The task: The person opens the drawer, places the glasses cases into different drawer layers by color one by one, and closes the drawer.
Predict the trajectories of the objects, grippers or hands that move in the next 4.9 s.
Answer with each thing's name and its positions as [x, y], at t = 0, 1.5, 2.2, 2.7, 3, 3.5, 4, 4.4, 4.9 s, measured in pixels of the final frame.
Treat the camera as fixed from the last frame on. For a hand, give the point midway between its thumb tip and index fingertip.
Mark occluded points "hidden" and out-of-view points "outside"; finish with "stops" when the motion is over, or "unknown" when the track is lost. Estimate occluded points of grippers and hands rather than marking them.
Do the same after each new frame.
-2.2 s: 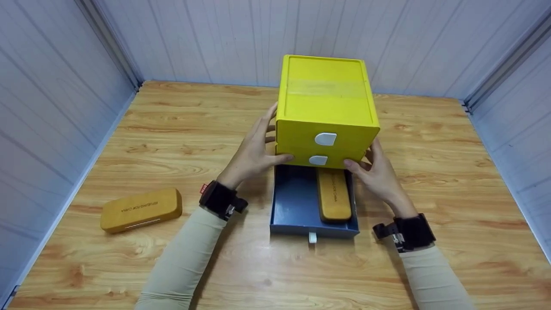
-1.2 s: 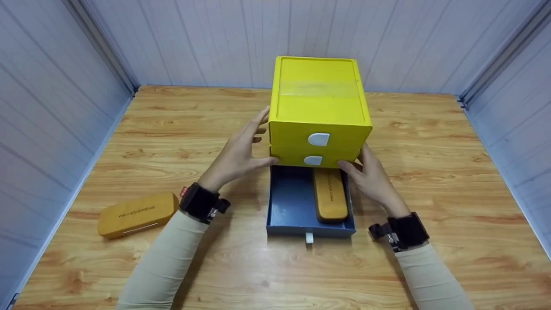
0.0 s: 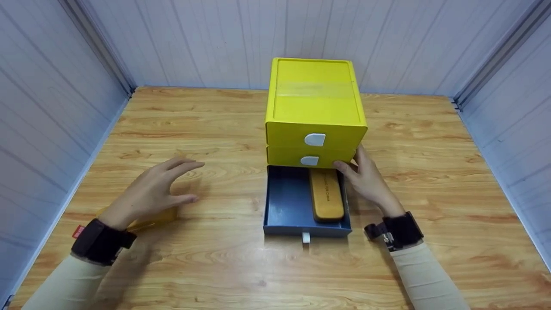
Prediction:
mustard yellow glasses case: [145, 219] [142, 215] [170, 201] [207, 195] [228, 194] [266, 198] [285, 196] [292, 197] [292, 195]
left hand: [197, 180] [139, 215] [167, 203] [206, 197] [225, 196] [263, 199] [286, 194] [291, 197] [291, 193]

